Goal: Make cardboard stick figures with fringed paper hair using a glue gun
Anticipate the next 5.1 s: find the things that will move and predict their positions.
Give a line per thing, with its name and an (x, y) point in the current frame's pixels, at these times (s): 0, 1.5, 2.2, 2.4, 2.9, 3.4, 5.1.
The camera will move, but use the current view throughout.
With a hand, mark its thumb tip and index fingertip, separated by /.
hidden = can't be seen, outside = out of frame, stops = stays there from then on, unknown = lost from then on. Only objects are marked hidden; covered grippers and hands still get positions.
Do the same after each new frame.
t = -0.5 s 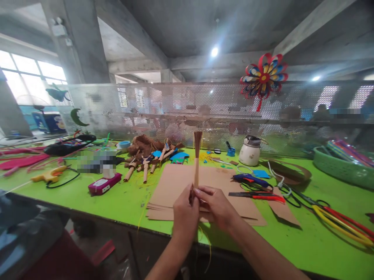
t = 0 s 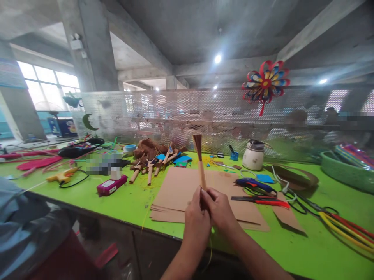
cardboard stick with brown fringed paper hair: (202, 172) (195, 193) (187, 200) (189, 201) (188, 191) (183, 187) (197, 177)
thin yellow string: (211, 245) (228, 239) (226, 232) (224, 214) (235, 199) (241, 194) (221, 192)
left hand: (203, 203)/(201, 189) (197, 202)/(201, 195) (196, 209)/(194, 210) (196, 205)/(193, 210) (200, 192)/(195, 198) (195, 188)/(190, 195) (199, 178)/(195, 183)
right hand: (200, 191)/(199, 199) (217, 208)/(219, 214) (218, 215)/(212, 214) (231, 219)/(222, 213) (260, 199)/(256, 202) (284, 170)/(283, 173) (257, 203)/(245, 193)

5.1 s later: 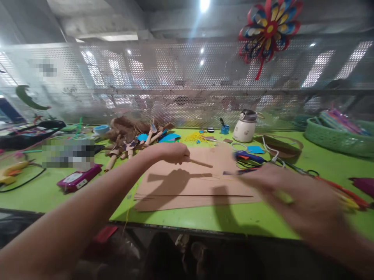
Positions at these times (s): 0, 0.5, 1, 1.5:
cardboard stick with brown fringed paper hair: (184, 159) (187, 156) (181, 177) (173, 177)
thin yellow string: (215, 177) (193, 177) (197, 180) (193, 174)
left hand: (187, 160)/(183, 166) (193, 157)/(185, 165) (191, 176)/(187, 181) (192, 176)/(189, 177)
right hand: (259, 187)/(246, 178) (198, 191)/(196, 192) (204, 200)/(202, 199) (196, 186)/(186, 162)

